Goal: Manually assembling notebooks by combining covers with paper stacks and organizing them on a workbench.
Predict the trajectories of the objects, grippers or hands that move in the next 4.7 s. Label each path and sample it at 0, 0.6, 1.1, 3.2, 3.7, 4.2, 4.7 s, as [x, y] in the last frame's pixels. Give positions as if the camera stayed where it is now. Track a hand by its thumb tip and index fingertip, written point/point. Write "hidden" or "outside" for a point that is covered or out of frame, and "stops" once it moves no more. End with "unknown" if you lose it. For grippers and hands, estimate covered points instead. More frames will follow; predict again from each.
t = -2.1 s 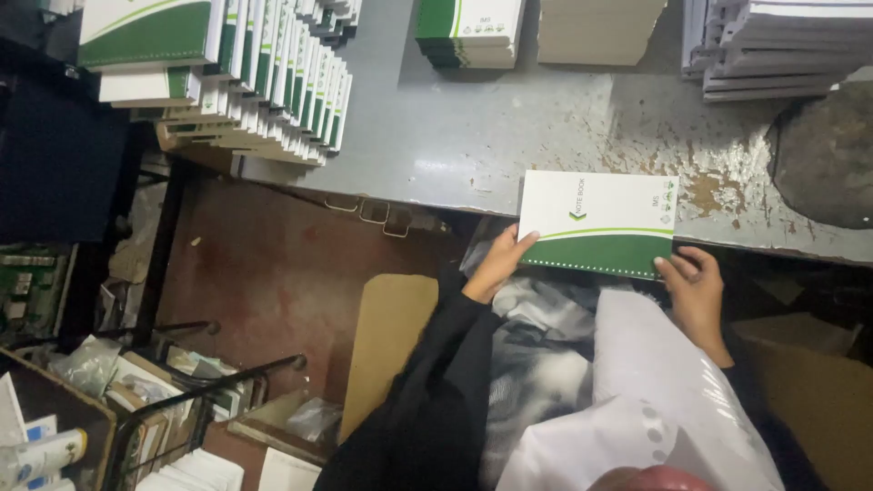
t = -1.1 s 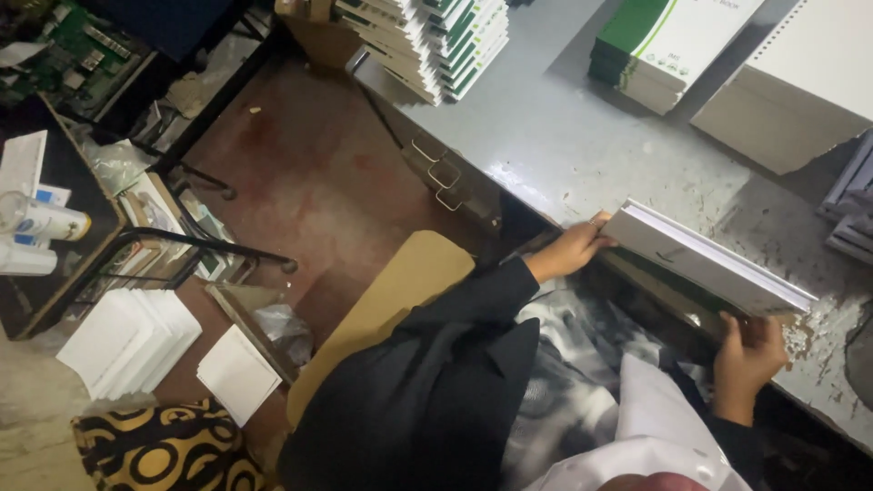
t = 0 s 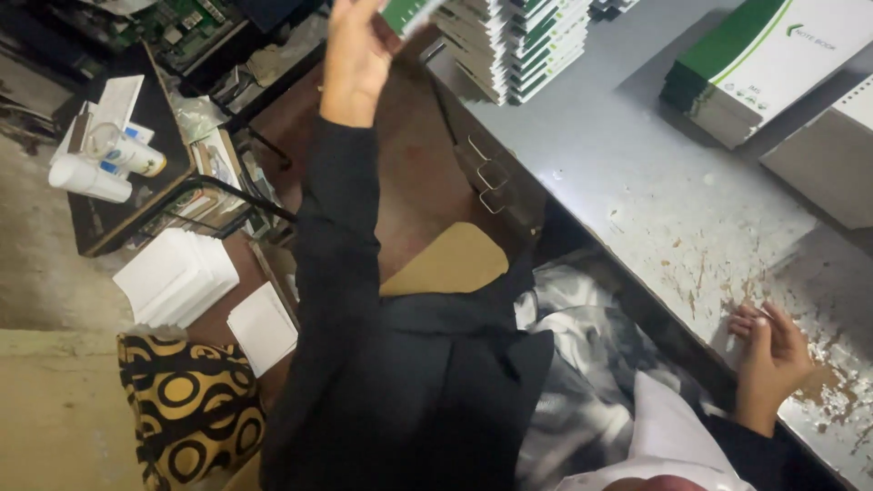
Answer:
green and white notebook: [409, 11] [613, 297] [581, 293] hidden hidden hidden outside
green and white front cover: [777, 48] [777, 48] [777, 48] hidden hidden hidden [691, 100]
left hand: outside [533, 270]/[562, 244] [510, 266]/[544, 242] [410, 114]/[424, 107] [407, 116]/[421, 108] [414, 115]/[429, 110] [529, 155]/[523, 119]
right hand: [759, 319]/[763, 304] [721, 201]/[642, 249] [662, 261]/[626, 249] unknown

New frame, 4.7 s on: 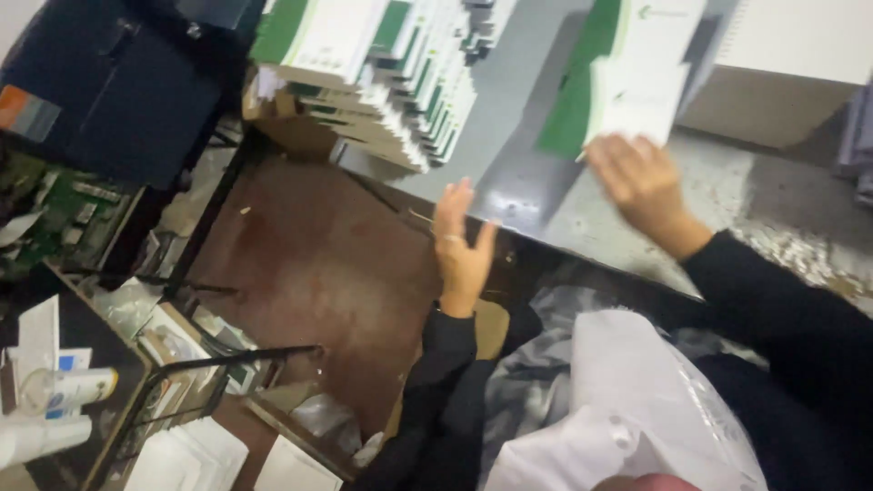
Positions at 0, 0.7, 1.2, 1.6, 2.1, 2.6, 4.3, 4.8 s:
green and white front cover: [614, 109] [517, 178] [547, 184] stops
white punched back cover: [798, 34] [853, 17] [816, 229] [758, 274] [796, 266] stops
stack of punched printed pages: hidden outside outside outside outside outside hidden [772, 333]
left hand: [488, 220]/[467, 193] [503, 229]/[484, 226] [524, 237]/[508, 230] [528, 230]/[513, 229] [611, 256]/[611, 246] [676, 302]/[691, 272] [666, 248]/[733, 288] [615, 285]/[628, 272]
right hand: [596, 154]/[590, 148] [816, 73]/[807, 69] outside [863, 287]/[834, 280] outside outside unknown

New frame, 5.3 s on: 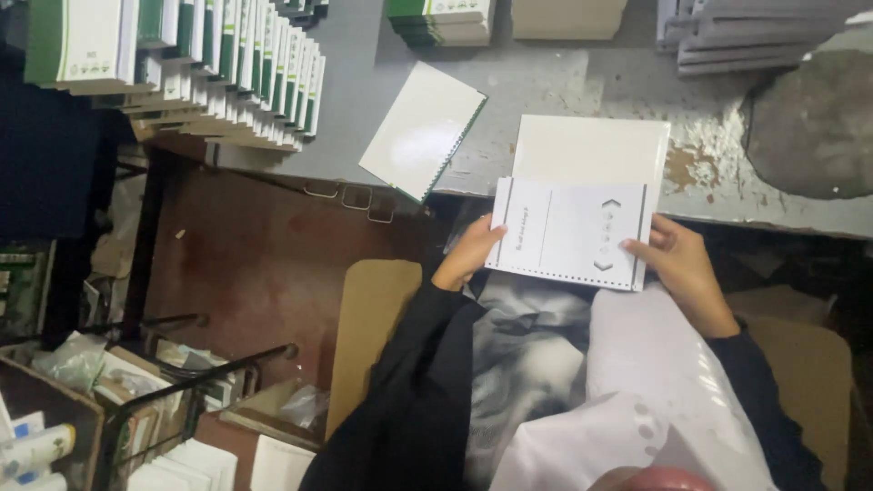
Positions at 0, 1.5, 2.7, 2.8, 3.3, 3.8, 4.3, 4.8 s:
stack of punched printed pages: [569, 233] [603, 173] [599, 167] [599, 167] [597, 166] [596, 166] stops
left hand: [506, 226]/[514, 219] [522, 170]/[524, 146] [531, 168]/[524, 154] [531, 166]/[523, 151] [528, 160]/[521, 150] [525, 163]/[519, 150] [523, 164]/[518, 150] [466, 204]/[426, 147]
right hand: [627, 245]/[628, 215] [659, 186]/[656, 191] [657, 194]/[667, 181] [655, 192]/[665, 182] [663, 181]/[665, 176] [669, 177]/[661, 194] [666, 179]/[661, 198] [637, 230]/[691, 162]

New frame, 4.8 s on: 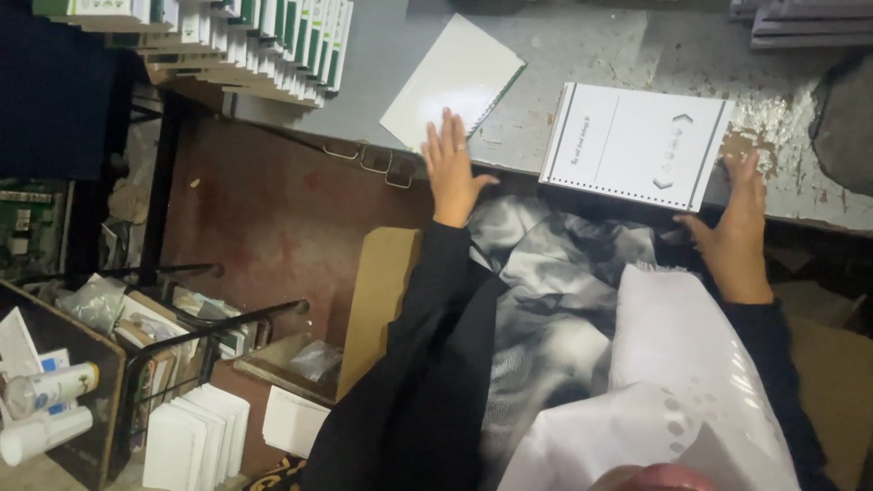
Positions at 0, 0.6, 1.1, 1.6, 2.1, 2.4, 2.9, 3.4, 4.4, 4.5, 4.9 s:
green and white front cover: [452, 85] [423, 93] [637, 140] [649, 141] [647, 145] [646, 145] [643, 144] [638, 151] stops
stack of punched printed pages: [634, 146] [634, 146] hidden hidden hidden hidden hidden hidden [649, 122] [649, 126] [646, 135]
left hand: [492, 177]/[455, 114] [429, 160]/[418, 157] [529, 162]/[515, 137] [552, 157]/[551, 140] [554, 159]/[552, 140] [554, 158]/[552, 140] [531, 175]/[540, 193] [568, 182]/[570, 193] [541, 162]/[544, 145] [544, 151]/[549, 136] [544, 154]/[550, 140]
right hand: [677, 220]/[752, 151] [643, 210]/[648, 177] [677, 201]/[717, 165] [699, 177]/[735, 143] [691, 182]/[727, 144] [690, 179]/[727, 145] [757, 206]/[757, 201] [707, 214]/[712, 223] [702, 191]/[752, 149] [701, 180]/[714, 178] [699, 180]/[705, 168]

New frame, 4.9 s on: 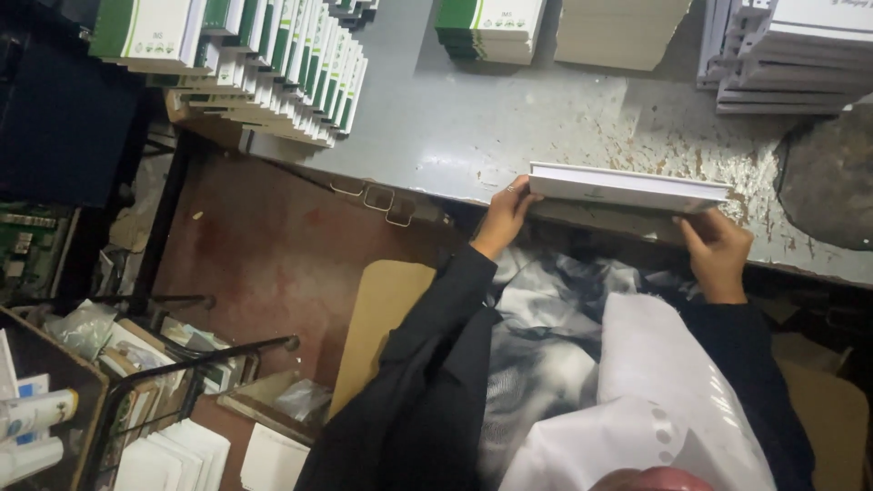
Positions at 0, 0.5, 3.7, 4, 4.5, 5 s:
green and white front cover: [625, 194] [624, 197] hidden hidden outside outside
green and white front cover: [490, 15] [490, 15] [490, 15] [486, 13] [405, 145] [420, 139]
left hand: [536, 193]/[542, 181] [542, 195]/[544, 177] [220, 214]/[234, 195] [267, 197]/[284, 182] [398, 185]/[379, 165] [390, 173]/[377, 167]

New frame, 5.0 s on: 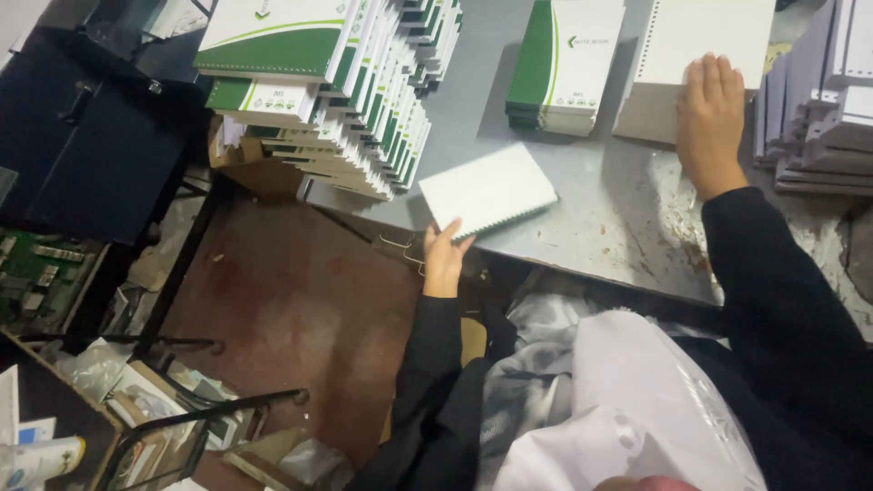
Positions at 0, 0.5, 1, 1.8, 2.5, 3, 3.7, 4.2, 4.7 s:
green and white front cover: [488, 191] [518, 197] stops
white punched back cover: [705, 38] [710, 42] [696, 229] [742, 252] stops
stack of punched printed pages: hidden hidden hidden outside outside outside [742, 224] [617, 300] [649, 322]
left hand: [457, 221]/[440, 215] [487, 227]/[479, 239] [479, 235]/[468, 258] [639, 280]/[643, 248] [641, 283]/[642, 252] [639, 281]/[640, 250] [607, 258]/[640, 245] [567, 315]/[561, 285] [585, 326]/[582, 304]
right hand: [683, 93]/[694, 63] [706, 73]/[706, 86] [769, 249]/[747, 257] outside [831, 84]/[866, 68] outside [780, 254]/[784, 249] [668, 350]/[670, 293] [727, 345]/[703, 313]

